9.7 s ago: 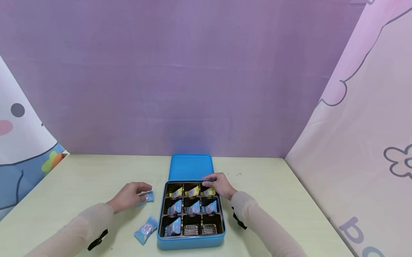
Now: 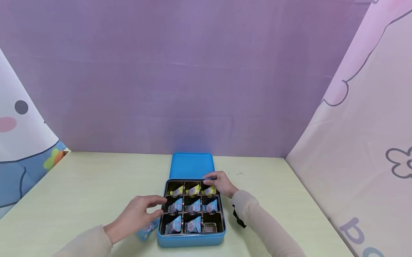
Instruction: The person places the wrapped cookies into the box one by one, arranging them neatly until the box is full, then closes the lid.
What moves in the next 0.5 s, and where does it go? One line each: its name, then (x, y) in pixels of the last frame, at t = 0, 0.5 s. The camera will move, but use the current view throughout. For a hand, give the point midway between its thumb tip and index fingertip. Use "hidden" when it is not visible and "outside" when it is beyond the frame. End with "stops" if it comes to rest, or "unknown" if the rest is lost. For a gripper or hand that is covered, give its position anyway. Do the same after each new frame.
left hand: (164, 207) (151, 218)

